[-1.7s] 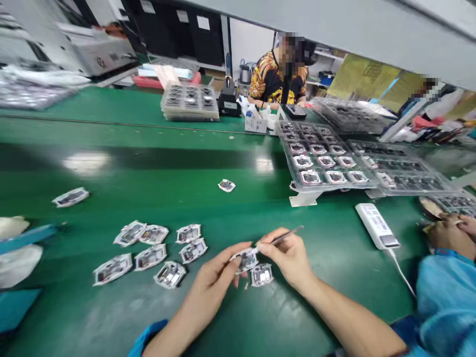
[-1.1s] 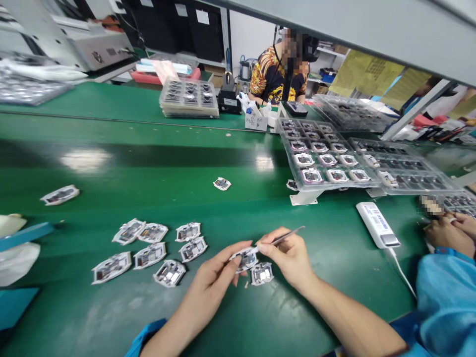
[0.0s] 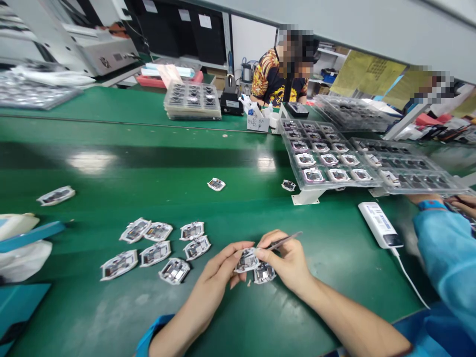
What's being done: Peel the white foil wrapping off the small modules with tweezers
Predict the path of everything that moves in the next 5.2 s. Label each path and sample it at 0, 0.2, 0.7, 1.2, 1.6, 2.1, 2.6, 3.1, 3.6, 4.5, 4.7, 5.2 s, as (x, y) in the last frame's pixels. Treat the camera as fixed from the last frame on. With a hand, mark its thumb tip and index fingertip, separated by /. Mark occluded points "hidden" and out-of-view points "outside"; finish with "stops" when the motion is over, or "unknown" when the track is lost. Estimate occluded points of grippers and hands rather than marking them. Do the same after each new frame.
small white-wrapped module: (248, 261) (248, 262) (250, 260) (250, 260) (249, 262) (249, 265) (249, 263) (226, 232) stops
small white-wrapped module: (216, 184) (216, 184) (216, 184) (216, 184) (216, 184) (216, 184) (216, 184) (216, 184) (184, 185) (250, 259) (247, 259) (242, 258)
left hand: (245, 249)/(253, 248) (247, 249)/(253, 249) (248, 258)/(255, 249) (250, 260)/(258, 251) (248, 258)/(259, 251) (248, 261)/(258, 255) (250, 258)/(257, 254) (230, 238)/(231, 227) (193, 183)/(186, 177) (256, 267)/(250, 247) (257, 269)/(251, 251) (248, 248)/(245, 250)
right hand: (256, 251)/(261, 250) (254, 253)/(259, 250) (257, 247)/(262, 245) (258, 253)/(263, 251) (258, 253)/(263, 252) (256, 258)/(260, 259) (256, 257)/(261, 256) (261, 248)/(265, 245) stops

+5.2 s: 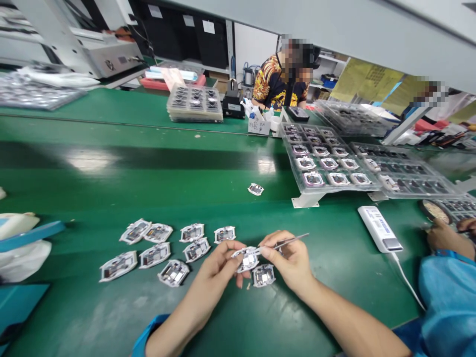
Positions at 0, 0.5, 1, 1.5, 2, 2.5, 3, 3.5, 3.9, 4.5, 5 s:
left hand: (249, 250)/(246, 253) (249, 254)/(253, 248) (251, 255)/(255, 246) (251, 261)/(253, 246) (251, 263)/(255, 245) (250, 264)/(254, 246) (251, 254)/(252, 249) (247, 251)/(254, 247) (249, 254)/(256, 251) (252, 262)/(257, 249) (251, 261)/(255, 253)

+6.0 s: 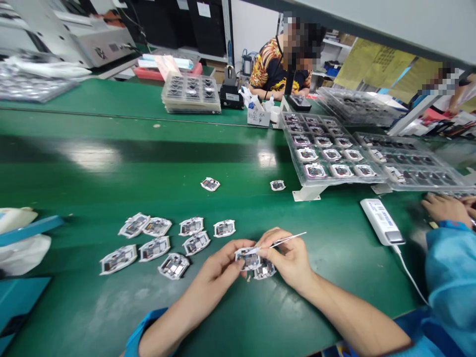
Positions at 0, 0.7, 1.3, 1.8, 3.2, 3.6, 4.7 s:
metal tweezers: (280, 241) (282, 239) (282, 239) (288, 237) (278, 241) (273, 251) (278, 241)
small white-wrapped module: (248, 259) (230, 222) (216, 212) stops
small white-wrapped module: (210, 183) (210, 183) (196, 183) hidden (236, 266) (230, 270) (244, 260)
left hand: (251, 258)/(257, 249) (234, 228)/(235, 214) (205, 185)/(193, 174) unknown
right hand: (256, 251)/(260, 252) (264, 242)/(266, 242) (265, 243)/(267, 241) (268, 240)/(271, 239) (257, 248)/(261, 244) (248, 258)/(251, 259) (257, 246)/(261, 246)

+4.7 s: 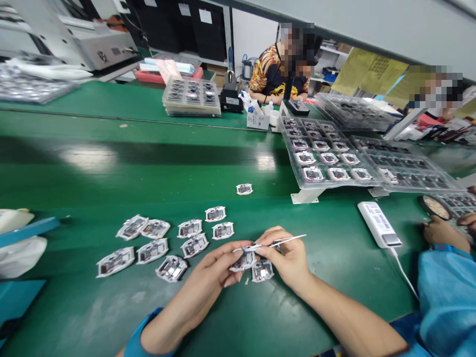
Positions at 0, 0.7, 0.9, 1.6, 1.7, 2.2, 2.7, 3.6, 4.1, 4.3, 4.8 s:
left hand: (247, 249)/(252, 246) (252, 258)/(254, 245) (252, 259)/(254, 245) (247, 258)/(253, 246) (245, 258)/(252, 247) (248, 254)/(253, 245) (248, 250)/(247, 247) (245, 247)/(252, 245) (245, 252)/(253, 247) (246, 255)/(253, 247) (249, 259)/(255, 248)

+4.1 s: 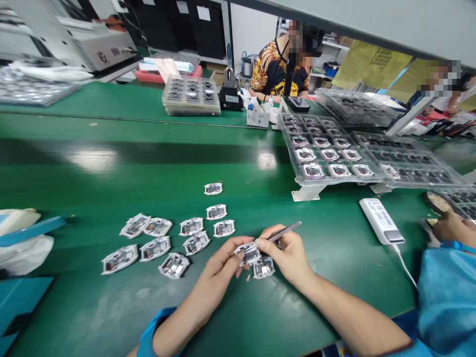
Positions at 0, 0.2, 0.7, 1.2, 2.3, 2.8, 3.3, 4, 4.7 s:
small white-wrapped module: (248, 253) (249, 253) (249, 255) (249, 254) (188, 207) (194, 212) stops
small white-wrapped module: (213, 188) (213, 188) (213, 188) (213, 188) (213, 188) (185, 189) (245, 248) (242, 254) (243, 254)
left hand: (245, 249)/(253, 244) (246, 252)/(253, 244) (250, 256)/(255, 245) (249, 256)/(255, 244) (184, 202)/(186, 202) (197, 191)/(191, 183) (251, 253)/(249, 233) (256, 261)/(253, 241) (246, 247)/(251, 242)
right hand: (257, 242)/(262, 240) (256, 241)/(261, 240) (257, 242)/(262, 240) (257, 244)/(263, 242) (261, 243)/(263, 240) (261, 242)/(264, 238) (265, 240)/(269, 239) (254, 247)/(257, 249) (257, 242)/(262, 241)

